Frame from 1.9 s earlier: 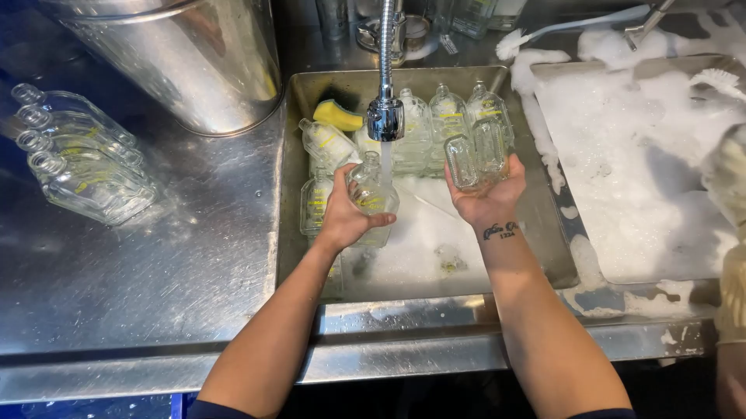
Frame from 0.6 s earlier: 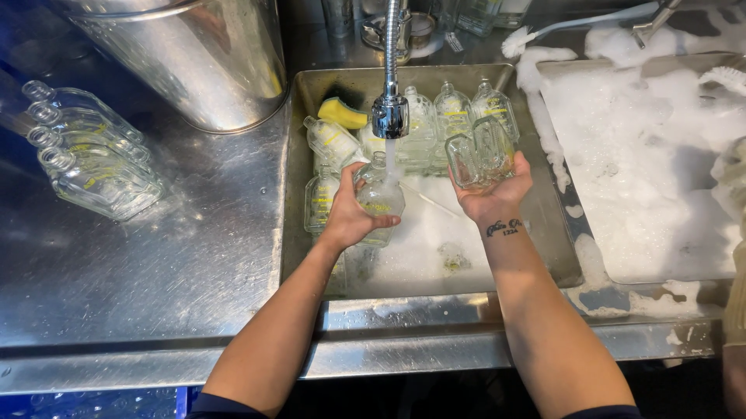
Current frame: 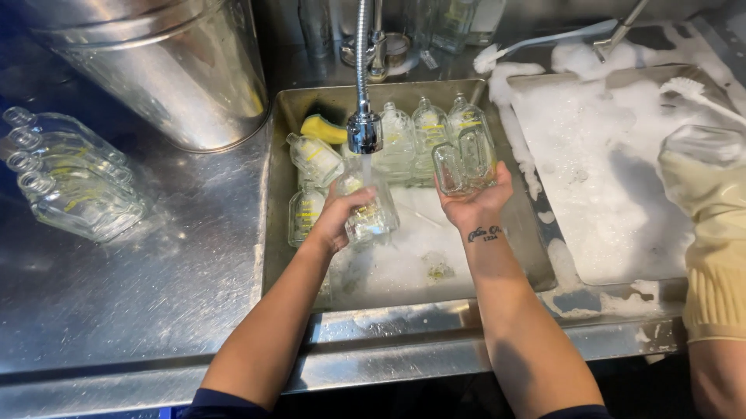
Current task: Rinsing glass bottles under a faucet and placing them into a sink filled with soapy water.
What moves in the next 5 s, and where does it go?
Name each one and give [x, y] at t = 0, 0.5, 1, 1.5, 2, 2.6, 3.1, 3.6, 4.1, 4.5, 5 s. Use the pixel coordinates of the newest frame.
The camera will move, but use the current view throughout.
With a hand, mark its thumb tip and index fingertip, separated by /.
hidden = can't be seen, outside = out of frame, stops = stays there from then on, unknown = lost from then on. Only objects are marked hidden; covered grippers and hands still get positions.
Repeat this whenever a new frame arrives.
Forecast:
pair of clear glass bottles: [368, 205] [387, 187] [340, 212] [303, 176] [307, 157] [322, 159] [326, 162] [327, 160] [322, 160] [314, 157] [250, 200]
pair of clear glass bottles: [464, 162] [473, 161] [426, 184] [372, 221] [371, 218] [370, 219] stops
left hand: [366, 193]/[340, 183] [384, 161]/[354, 157] [315, 236]/[361, 201] [236, 188]/[321, 151] [260, 157]/[350, 123] [284, 160]/[367, 129] [282, 163]/[364, 129] [287, 159]/[369, 130] [288, 158]/[368, 129] [279, 161]/[365, 123] [263, 235]/[309, 171]
right hand: [500, 163]/[470, 164] [514, 158]/[486, 165] [426, 170]/[449, 149] [369, 246]/[375, 181] [369, 244]/[371, 184] [366, 243]/[372, 182] [364, 243]/[371, 183] [366, 245]/[370, 184] [366, 246]/[370, 184] [364, 248]/[367, 188] [363, 247]/[362, 194]

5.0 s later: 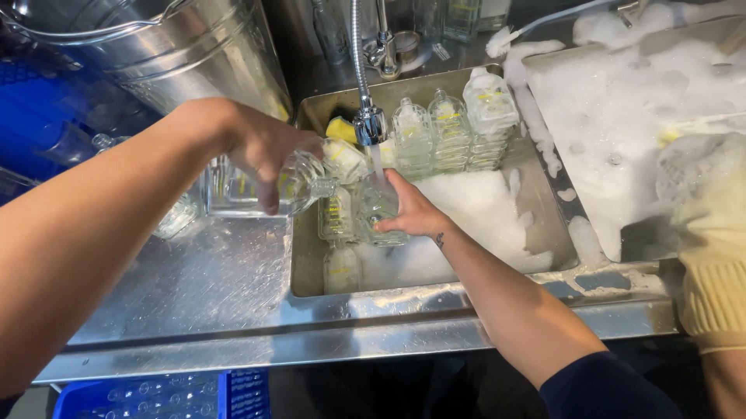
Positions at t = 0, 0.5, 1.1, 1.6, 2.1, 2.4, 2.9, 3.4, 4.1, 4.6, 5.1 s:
pair of clear glass bottles: [262, 184] [234, 194] [266, 211] [254, 169] [161, 235] [151, 238] [150, 227] [142, 215] stops
pair of clear glass bottles: [382, 209] [383, 203] [386, 198] [389, 199] [393, 193] [389, 196] [386, 200] [389, 198] [384, 189] stops
left hand: [271, 211]/[314, 158] [250, 226]/[287, 171] [251, 228]/[312, 187] [300, 204]/[335, 187] [204, 237]/[116, 207] [191, 242]/[120, 219] [186, 234]/[116, 211] [175, 217]/[84, 230] [401, 213]/[383, 177] [401, 197]/[376, 165] [399, 198]/[377, 165]
right hand: [378, 230]/[375, 181] [376, 217]/[388, 169] [378, 214]/[392, 166] [379, 212]/[393, 165] [384, 207]/[400, 159] [377, 205]/[395, 159] [377, 211]/[390, 164] [379, 213]/[393, 164] [373, 205]/[383, 161] [511, 106]/[520, 122] [503, 87]/[510, 108]

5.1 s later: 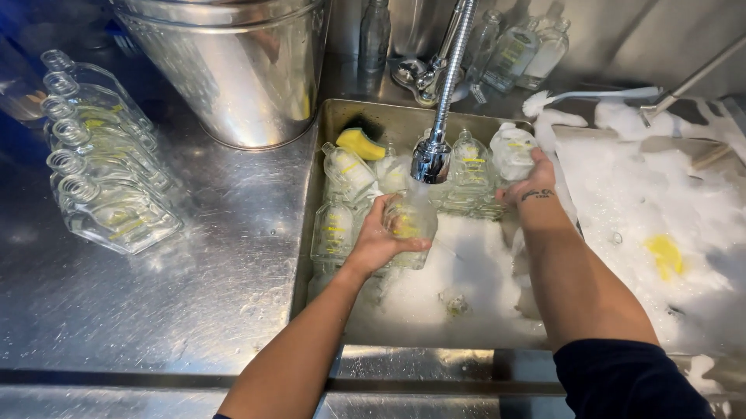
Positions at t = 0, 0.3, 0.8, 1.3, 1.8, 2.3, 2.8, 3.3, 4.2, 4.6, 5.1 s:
pair of clear glass bottles: [409, 226] [409, 226] [406, 229] [402, 232] [400, 233] [362, 202] [373, 199] [371, 170] [374, 163] stops
pair of soapy glass bottles: [513, 154] [517, 155] [545, 154] [520, 178] [509, 190] [415, 241] [407, 244] stops
left hand: [433, 247]/[405, 201] [433, 248]/[405, 199] [426, 255]/[398, 201] [424, 257]/[398, 206] [421, 260]/[394, 207] [346, 247]/[352, 170] [354, 201]/[393, 166] [376, 180]/[404, 153] [396, 186]/[419, 152] stops
right hand: [532, 151]/[525, 171] [535, 150]/[524, 176] [577, 174]/[537, 163] [541, 195]/[513, 181] [524, 207]/[505, 167] [413, 274]/[425, 212] [411, 275]/[417, 210] [403, 278]/[414, 217] [399, 283]/[420, 214] stops

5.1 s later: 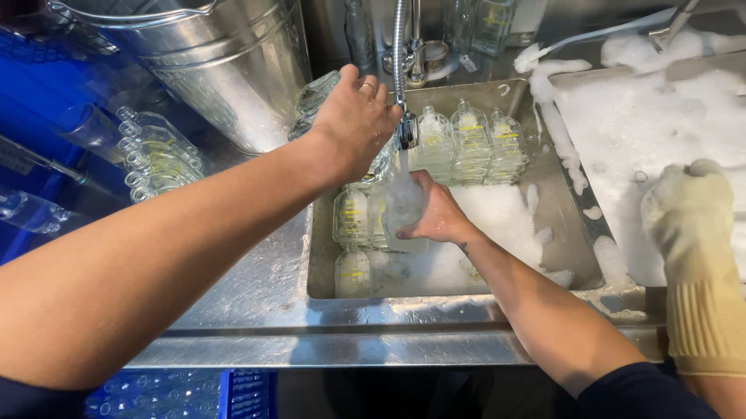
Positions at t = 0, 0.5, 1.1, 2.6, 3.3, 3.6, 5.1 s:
pair of clear glass bottles: [342, 130] [342, 128] [339, 120] [294, 142] [301, 166] stops
left hand: [367, 149]/[383, 114] [373, 148]/[386, 110] [377, 146]/[392, 105] [327, 166]/[268, 111] [326, 170]/[279, 148] stops

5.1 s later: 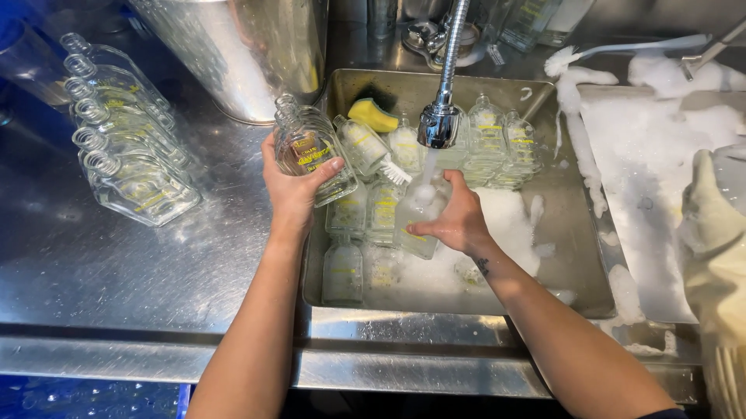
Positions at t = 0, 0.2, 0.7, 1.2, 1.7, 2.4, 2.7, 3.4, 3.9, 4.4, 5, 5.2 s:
pair of clear glass bottles: [314, 154] [314, 153] [314, 154] [314, 153] [316, 152] [312, 150] [310, 152] [380, 188] [424, 213] stops
pair of soapy glass bottles: [421, 214] [421, 214] [419, 217] [417, 218] [424, 190] [416, 192] [423, 196] [496, 174] [529, 161] [529, 111] [547, 89] [537, 95]
left hand: [343, 159]/[288, 128] [345, 160]/[291, 130] [345, 160]/[290, 129] [346, 160]/[291, 129] [344, 158]/[291, 129] [336, 154]/[301, 131] [333, 153]/[297, 132] [400, 201]/[356, 143] [443, 238]/[413, 178] stops
right hand: [410, 229]/[439, 181] [406, 229]/[436, 180] [407, 238]/[435, 186] [402, 236]/[430, 188] [449, 172]/[427, 175] [441, 172]/[421, 172] [445, 181]/[427, 176] [538, 155]/[500, 143] [575, 149]/[530, 148] [570, 98]/[522, 101] [601, 76]/[551, 63] [596, 80]/[544, 70]

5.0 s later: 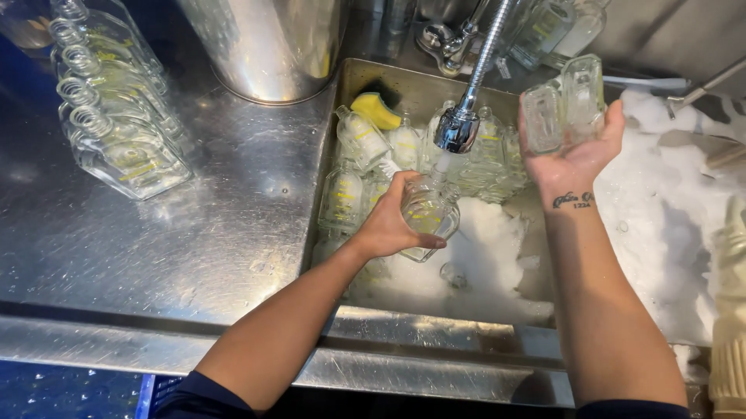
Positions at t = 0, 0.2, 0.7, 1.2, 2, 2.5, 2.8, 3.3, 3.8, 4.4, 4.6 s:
pair of clear glass bottles: [428, 213] [428, 214] [429, 212] [427, 209] [413, 202] stops
pair of soapy glass bottles: [562, 107] [554, 112] [589, 132] [518, 189] [532, 182] [516, 183] [511, 177] [503, 182] stops
left hand: [444, 245]/[422, 178] [446, 244]/[421, 177] [446, 243]/[421, 177] [443, 238]/[420, 176] [433, 229]/[400, 173] stops
right hand: [617, 103]/[568, 83] [614, 105]/[563, 89] [619, 150]/[569, 131] [569, 199]/[529, 176] [591, 191]/[539, 182] [568, 175]/[519, 166] [574, 171]/[522, 164] [555, 165]/[505, 168] [548, 162]/[508, 163] [527, 163]/[509, 158] [525, 166]/[510, 161]

